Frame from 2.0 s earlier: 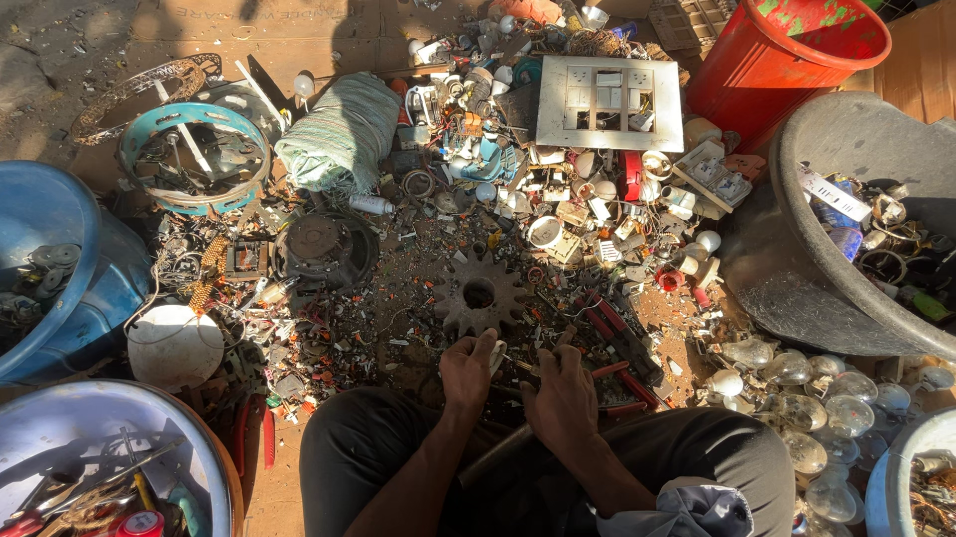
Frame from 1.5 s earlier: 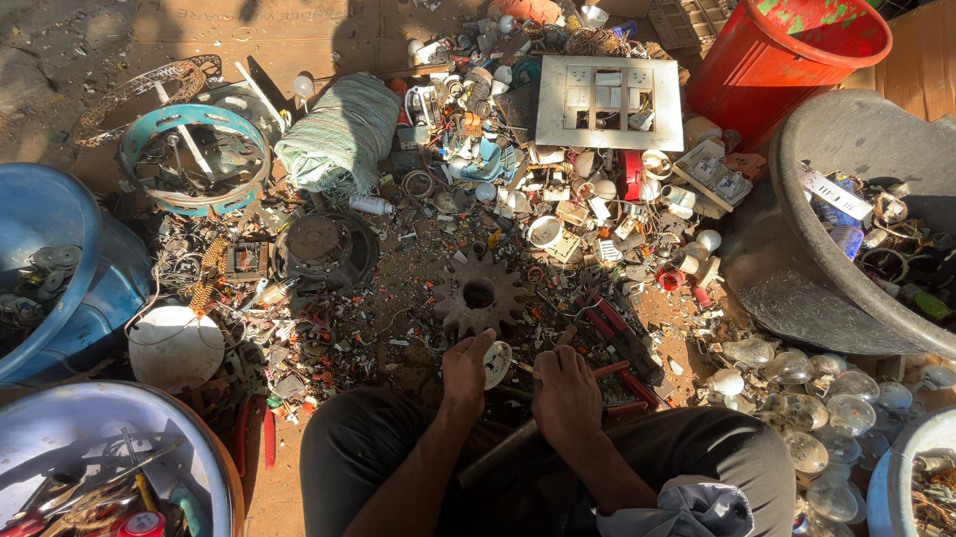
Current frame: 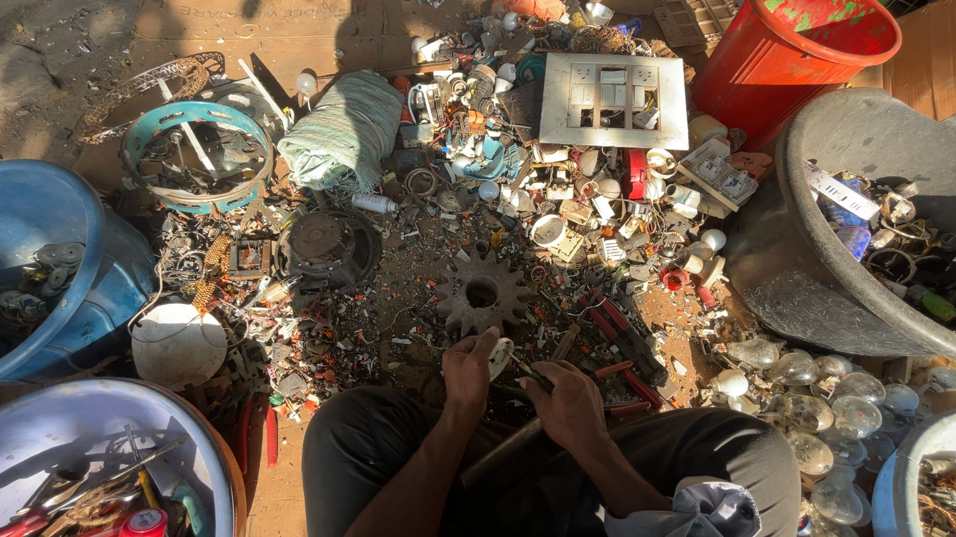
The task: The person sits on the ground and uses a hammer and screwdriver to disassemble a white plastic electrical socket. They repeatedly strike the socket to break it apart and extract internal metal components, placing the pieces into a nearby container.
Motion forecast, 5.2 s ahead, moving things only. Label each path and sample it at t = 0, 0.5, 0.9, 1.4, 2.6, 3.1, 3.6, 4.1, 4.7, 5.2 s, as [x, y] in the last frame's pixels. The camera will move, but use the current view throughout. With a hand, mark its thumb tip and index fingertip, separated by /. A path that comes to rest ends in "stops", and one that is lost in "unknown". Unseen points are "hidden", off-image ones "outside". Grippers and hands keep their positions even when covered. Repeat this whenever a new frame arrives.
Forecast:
round white plastic socket: [499, 358] [499, 359] [500, 359] [502, 357] [501, 358] [501, 360] [505, 367] [538, 350] [492, 337] [503, 363]
thin screwdriver: [535, 376] [533, 376] [534, 375] [533, 376] [534, 373] [534, 371] [547, 357] [564, 344] hidden hidden
left hand: [489, 331]/[486, 360] [491, 332]/[479, 366] [491, 332]/[479, 366] [494, 333]/[483, 366] [493, 333]/[487, 365] [493, 333]/[489, 362] [492, 337]/[504, 339] [442, 328]/[444, 321] [414, 335]/[417, 326] [467, 347]/[471, 347]
right hand: [523, 383]/[536, 367] [528, 383]/[536, 368] [529, 383]/[545, 372] [530, 386]/[552, 366] [531, 386]/[550, 361] [535, 378]/[544, 362] [529, 364]/[542, 346] [547, 355]/[561, 352] [502, 353]/[504, 344] [518, 363]/[527, 364]

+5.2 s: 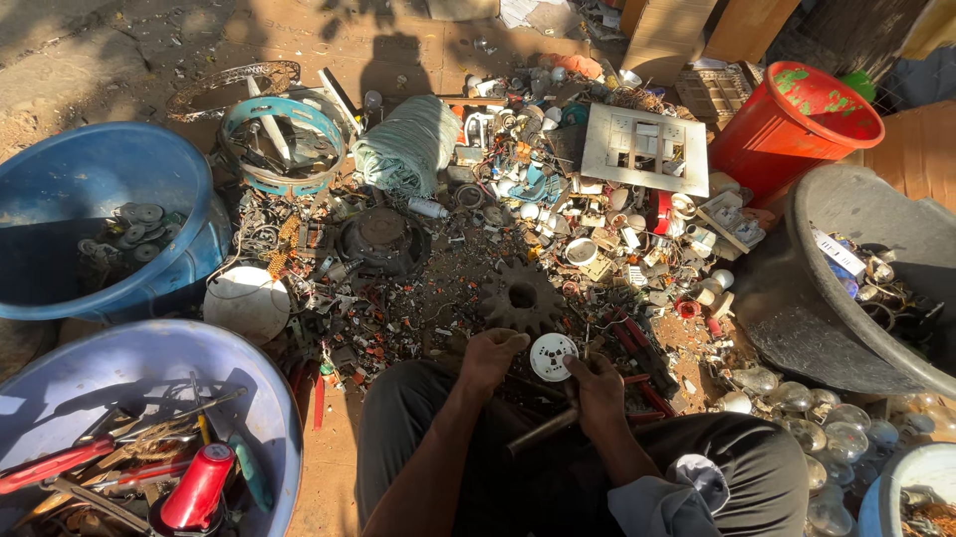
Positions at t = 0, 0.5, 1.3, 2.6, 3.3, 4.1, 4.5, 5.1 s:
round white plastic socket: [553, 357] [719, 508] hidden hidden hidden hidden hidden hidden
thin screwdriver: hidden [744, 467] [698, 472] hidden hidden [591, 362] [916, 110] hidden
left hand: [523, 337]/[523, 340] [528, 344]/[529, 344] [645, 419]/[657, 402] [562, 364]/[552, 372] [555, 355]/[547, 336] [549, 358]/[539, 344] [538, 343]/[527, 339] [546, 356]/[537, 347]
right hand: [568, 358]/[573, 360] [741, 495]/[735, 475] [685, 465]/[669, 449] [789, 417]/[785, 414] [701, 378]/[696, 365] [595, 370]/[597, 368] [872, 127]/[876, 133] [672, 323]/[666, 319]

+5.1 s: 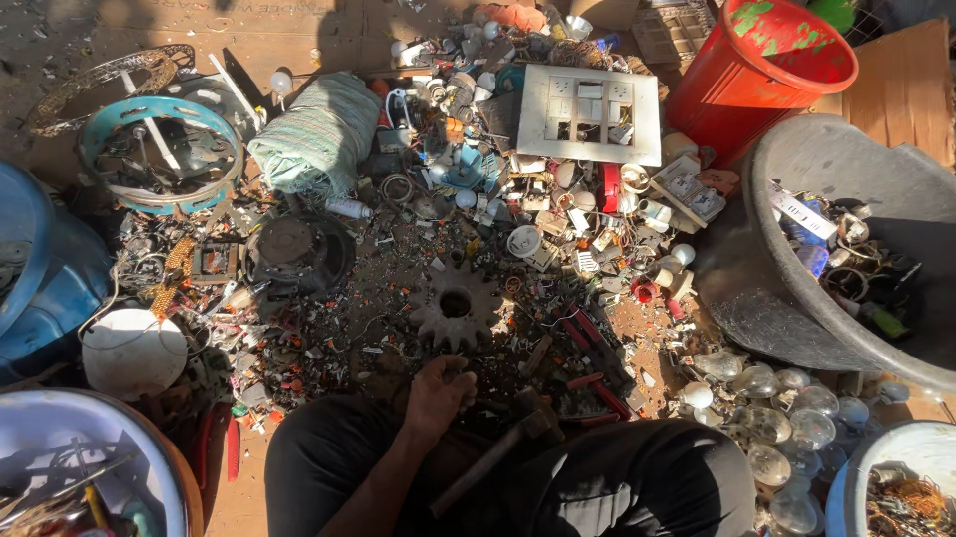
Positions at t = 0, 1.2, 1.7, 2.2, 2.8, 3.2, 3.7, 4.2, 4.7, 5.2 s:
thin screwdriver: hidden [540, 294] [578, 295] [535, 366] [515, 366] [576, 346] [532, 364] [521, 368] [550, 361] [553, 368]
thin wire scrap: hidden hidden [547, 303] [492, 383] [484, 369] [497, 361] [484, 361] [482, 372] [481, 360] [482, 361]
left hand: [476, 372]/[470, 358] [480, 366]/[477, 358] [478, 357]/[481, 351] [480, 388]/[488, 384] [461, 375]/[470, 377] [428, 354]/[442, 347] [433, 356]/[446, 349] [444, 362]/[456, 354] [446, 362]/[451, 356] [437, 357]/[443, 350]
right hand: [598, 338]/[594, 331] [540, 304]/[547, 304] [542, 305]/[540, 312] [498, 384]/[503, 367] [511, 374]/[523, 377] [554, 352]/[547, 355] [513, 369]/[509, 365] [499, 379]/[497, 376] [539, 356]/[533, 360] [541, 361]/[537, 352]

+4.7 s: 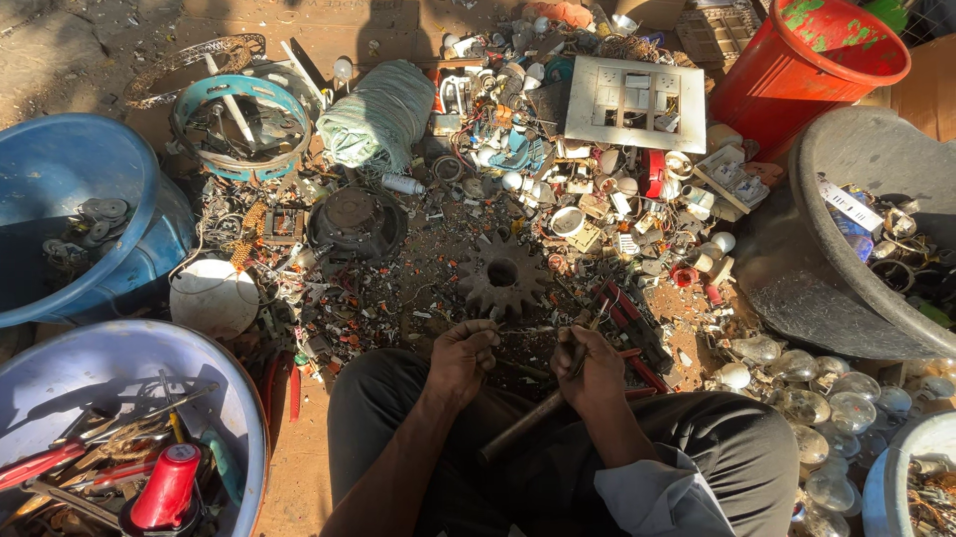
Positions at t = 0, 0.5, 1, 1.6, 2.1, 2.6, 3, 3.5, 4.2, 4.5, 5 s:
thin screwdriver: [589, 333] [591, 340] [647, 318] [557, 300] [562, 295] [600, 284] [569, 295] [576, 288] [585, 278] [556, 319] [573, 322]
small round metal fitting: hidden hidden hidden hidden hidden hidden hidden hidden [577, 286] [530, 311] [512, 300]
left hand: [489, 330]/[494, 326] [482, 324]/[487, 319] [408, 275]/[408, 288] [508, 313]/[500, 304] [506, 307]/[501, 304] [497, 305]/[492, 301] [497, 311]/[493, 308] [499, 308]/[495, 306] [510, 309]/[509, 308] [531, 313]/[540, 309] [514, 308]/[516, 290]
right hand: [579, 328]/[572, 332] [580, 333]/[576, 325] [630, 309]/[629, 312] [545, 307]/[554, 305] [548, 300]/[555, 299] [591, 285]/[607, 294] [577, 305]/[583, 306] [618, 275]/[625, 275] [576, 288]/[572, 286] [552, 326]/[544, 326] [561, 330]/[573, 324]

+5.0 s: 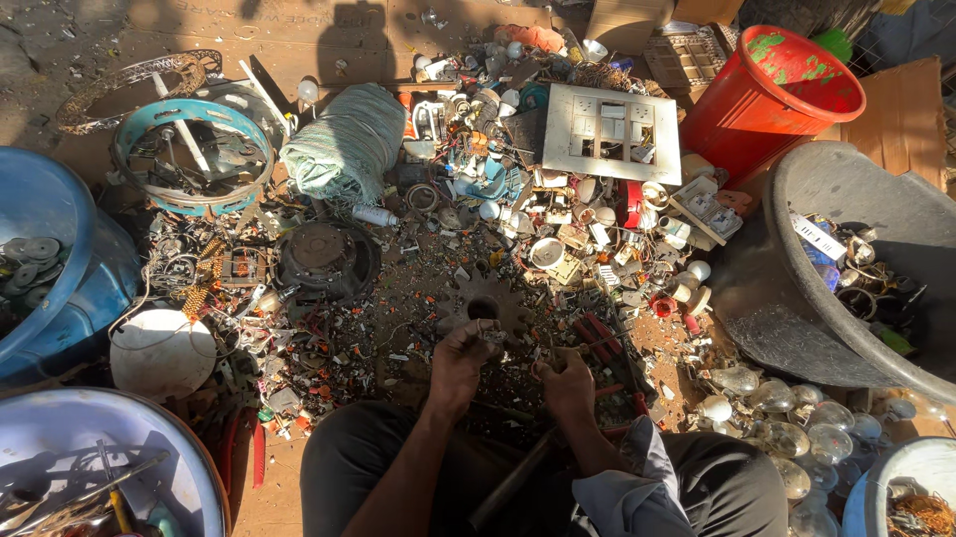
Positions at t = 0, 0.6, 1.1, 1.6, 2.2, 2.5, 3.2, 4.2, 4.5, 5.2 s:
thin screwdriver: [551, 354] [551, 340] [547, 355] [787, 181] [637, 275] [586, 307] [571, 293] [559, 339] [552, 343] [545, 348]
small round metal fitting: [490, 337] [523, 348] [519, 365] [753, 172] hidden hidden hidden hidden hidden hidden
small dark electrical component: hidden hidden hidden hidden hidden hidden hidden [540, 341] [530, 346] [513, 347]
left hand: [492, 346]/[494, 327] [504, 355]/[511, 342] [505, 378]/[511, 359] [479, 356]/[473, 345] [482, 345]/[473, 362] [489, 350]/[480, 344] [487, 355]/[479, 348] [516, 363]/[522, 341] [516, 363]/[522, 347] [505, 354]/[511, 349]
right hand: [539, 363]/[551, 356] [542, 348]/[535, 350] [538, 361]/[531, 366] [749, 200]/[734, 197] [635, 321]/[629, 311] [580, 317]/[592, 303] [566, 302]/[568, 306] [540, 351]/[531, 344] [535, 352]/[527, 348] [519, 358]/[520, 339]

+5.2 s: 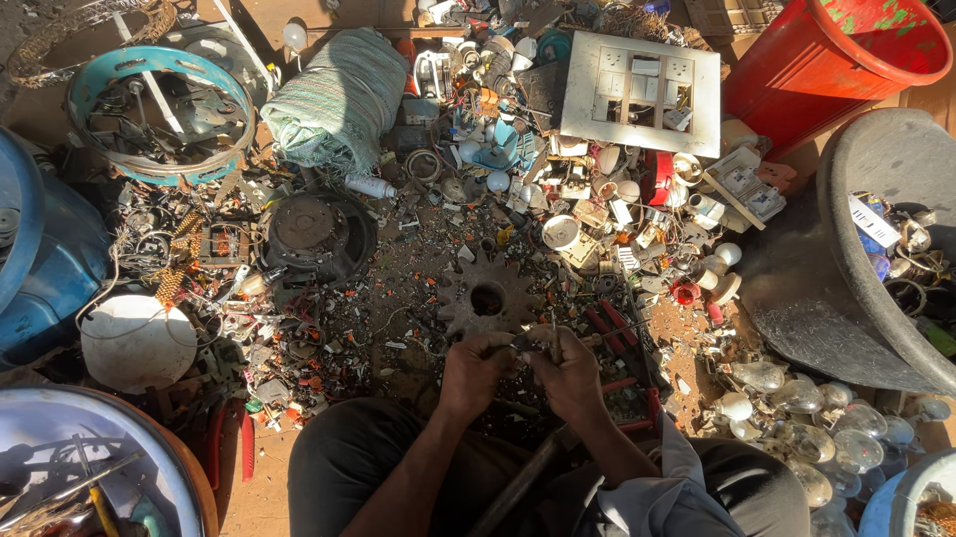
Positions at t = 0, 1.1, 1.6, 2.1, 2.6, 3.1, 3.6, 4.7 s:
thin screwdriver: [556, 343] [499, 408] [499, 408] [499, 408] [499, 408] [499, 408] [499, 408] hidden
metal hammer: [529, 473] [532, 468] [553, 451] [559, 434] [525, 363] [545, 367] [533, 360] [495, 349]
small dark electrical component: [521, 343] [459, 311] [463, 319] [442, 322] hidden hidden hidden hidden
left hand: [512, 351]/[519, 345] [473, 333]/[465, 311] [472, 336]/[453, 308] [445, 319]/[445, 315] [390, 323]/[385, 312] [436, 327]/[419, 308] [482, 333]/[462, 309] [402, 314]/[432, 313]
right hand: [527, 355]/[529, 334] [511, 455]/[538, 436] [534, 463]/[550, 440] [545, 441]/[547, 437] [521, 400]/[525, 376] [531, 393]/[533, 376] [521, 394]/[524, 385] [500, 378]/[508, 370]

